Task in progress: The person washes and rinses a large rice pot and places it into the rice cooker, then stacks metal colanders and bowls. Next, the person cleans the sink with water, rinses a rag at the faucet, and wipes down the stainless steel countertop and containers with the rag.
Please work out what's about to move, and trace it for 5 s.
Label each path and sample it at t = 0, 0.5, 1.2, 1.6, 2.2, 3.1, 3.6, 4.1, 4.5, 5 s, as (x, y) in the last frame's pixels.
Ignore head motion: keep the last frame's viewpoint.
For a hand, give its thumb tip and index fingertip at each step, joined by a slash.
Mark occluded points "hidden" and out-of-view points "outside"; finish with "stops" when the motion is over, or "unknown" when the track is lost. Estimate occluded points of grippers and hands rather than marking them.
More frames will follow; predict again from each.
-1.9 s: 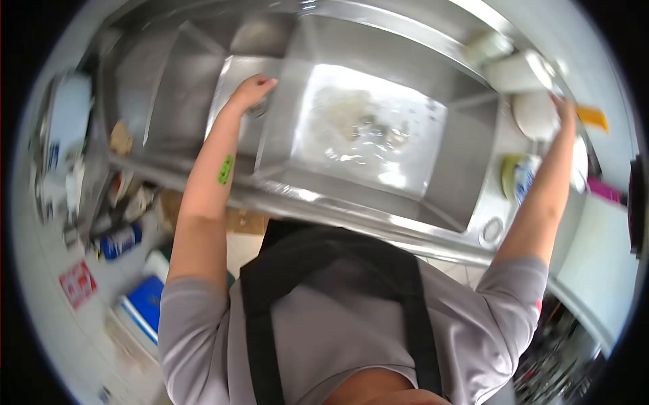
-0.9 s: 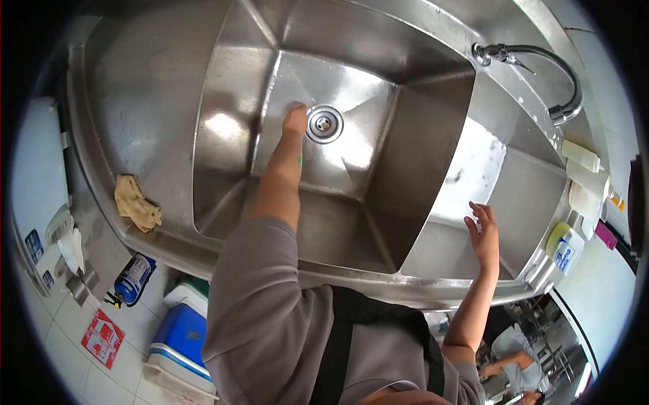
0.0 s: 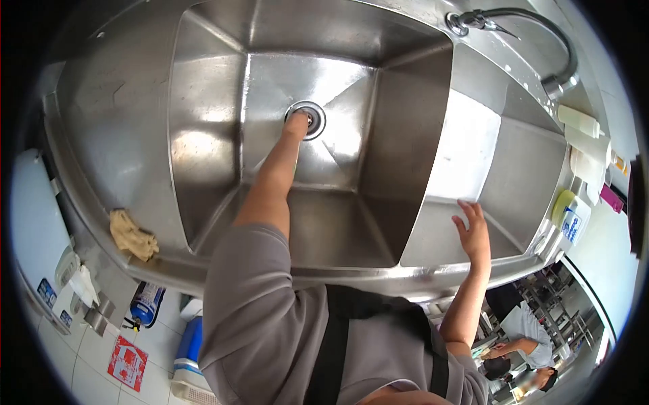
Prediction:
chrome gooseneck faucet: (532, 18) (532, 18) (532, 18) (555, 45) (555, 46) (558, 57) stops
left hand: (304, 121)/(304, 122) (471, 192)/(466, 188) (527, 182)/(519, 169) (545, 107)/(541, 70) (597, 150)/(591, 116) (521, 75)/(525, 74) (528, 83)/(530, 92) (514, 90)/(506, 89) (507, 92)/(510, 92) (434, 45)/(423, 14)
right hand: (458, 217)/(462, 203) (470, 226)/(484, 203) (614, 194)/(615, 191) (573, 173)/(571, 167) (501, 81)/(495, 71) (543, 80)/(535, 58) (544, 102)/(538, 102) (578, 111)/(577, 96) (535, 100)/(531, 93) (542, 70)/(532, 56)

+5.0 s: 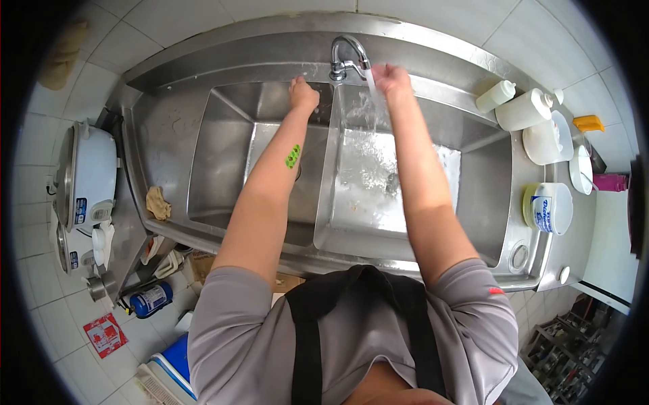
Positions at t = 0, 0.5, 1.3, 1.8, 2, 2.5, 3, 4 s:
left hand: (309, 90)/(303, 77) (337, 101)/(342, 94) unknown
right hand: (389, 67)/(381, 64) (358, 111)/(355, 113) unknown

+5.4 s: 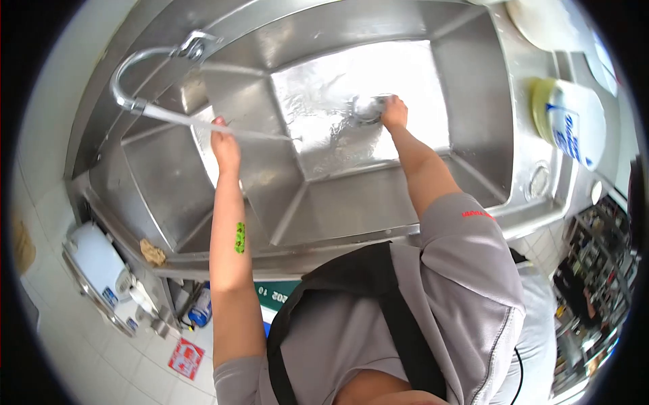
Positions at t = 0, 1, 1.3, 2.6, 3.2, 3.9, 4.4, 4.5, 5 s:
left hand: (220, 119)/(223, 120) (194, 101)/(198, 88) (205, 100)/(211, 97) (279, 141)/(284, 144) (265, 165)/(270, 163) (278, 159)/(283, 156) (296, 156)/(302, 152) (292, 160)/(297, 155) (266, 210)/(269, 198)
right hand: (384, 112)/(386, 105) (222, 151)/(223, 145) (411, 152)/(403, 142) unknown

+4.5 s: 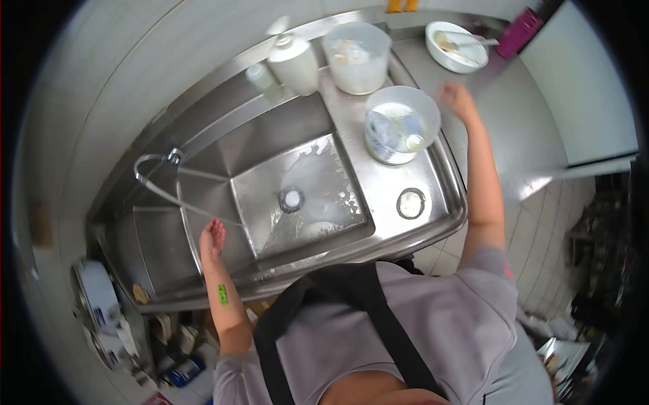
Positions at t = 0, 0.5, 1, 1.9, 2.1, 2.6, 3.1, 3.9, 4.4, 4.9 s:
tan cleaning rag: (141, 294) (141, 294) (141, 294) (140, 281) (130, 249) (179, 218) (167, 202) (177, 186) (162, 206) (207, 208)
left hand: (211, 221)/(214, 219) (191, 242)/(196, 239) (152, 281)/(154, 282) (128, 281)/(131, 278) (115, 253)/(121, 247) (166, 181)/(175, 179) (160, 180)/(165, 172) (174, 188)/(178, 179) (180, 209)/(189, 197) (229, 208)/(230, 208)
right hand: (444, 95)/(447, 90) (416, 41)/(413, 36) (214, 106)/(214, 98) (156, 187)/(156, 191) (153, 199)/(158, 204) (151, 191)/(157, 182) (150, 182)/(160, 176) (183, 174)/(188, 177) (160, 205)/(155, 195) (187, 182)/(196, 191)

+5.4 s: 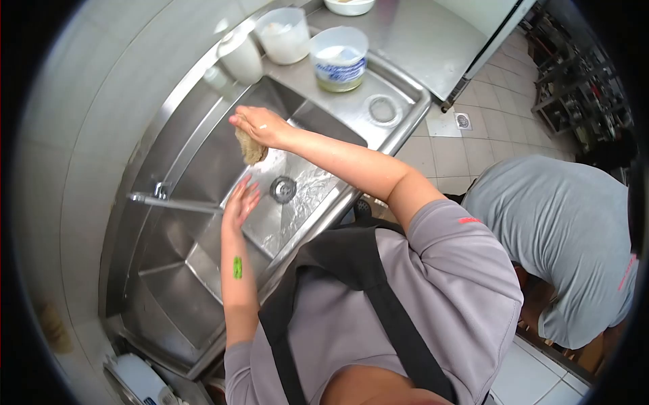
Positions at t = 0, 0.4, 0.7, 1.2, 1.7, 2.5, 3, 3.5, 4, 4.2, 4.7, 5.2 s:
tan cleaning rag: (250, 145) (394, 56) (428, 77) (389, 49) (434, 76) (458, 45) (443, 48) (459, 22) outside outside outside (332, 23)
white bowl: (349, 5) (349, 5) (349, 5) (349, 5) (349, 5) (349, 5) (349, 5) outside (352, 5) (351, 5) (347, 3) outside
clear drinking glass: outside outside outside outside outside outside outside outside (355, 2) (355, 4) outside outside
small white lid: hidden hidden hidden hidden hidden hidden outside (359, 2) (361, 6) (360, 5) (356, 4) hidden
left hand: (243, 184)/(249, 178) (240, 196)/(242, 199) (224, 196)/(229, 197) (244, 194)/(248, 196) (254, 156)/(258, 158) (260, 78)/(260, 80) outside/(357, 6) (348, 3)/(346, 10) (345, 9)/(345, 16) (344, 9)/(343, 15) (341, 7)/(339, 13) outside
right hand: (234, 122)/(243, 124) (382, 19)/(381, 24) (420, 44)/(422, 40) (376, 31)/(371, 29) (436, 89)/(426, 81) (451, 45)/(463, 41) (442, 58)/(443, 46) (455, 21)/(462, 19) outside outside outside (336, 23)/(328, 21)

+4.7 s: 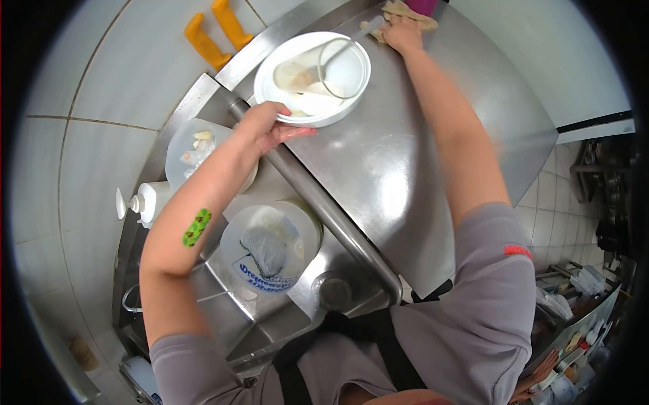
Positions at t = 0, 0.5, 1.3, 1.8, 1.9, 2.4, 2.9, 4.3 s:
tan cleaning rag: (402, 19) (280, 133) (519, 177) (390, 187) (380, 236) (434, 307) (180, 317) (174, 318)
white bowl: (312, 79) (276, 60) (322, 75) (325, 67) (320, 77) stops
clear drinking glass: (319, 71) (272, 44) (330, 66) (331, 61) (322, 59) stops
metal spoon: (351, 43) (348, 46) (342, 52) (335, 49) (328, 48) stops
left hand: (287, 113)/(293, 110) (254, 90)/(262, 86) (310, 113)/(310, 109) (312, 96)/(310, 99) (310, 93)/(303, 99) (172, 310)/(177, 292) (164, 305)/(175, 300) (156, 314)/(154, 305)
right hand: (381, 22)/(390, 13) (288, 135)/(276, 126) (530, 190)/(530, 171) (405, 207)/(399, 184) (402, 250)/(390, 234) (449, 308)/(437, 305) (169, 313)/(171, 307) (154, 311)/(156, 306)

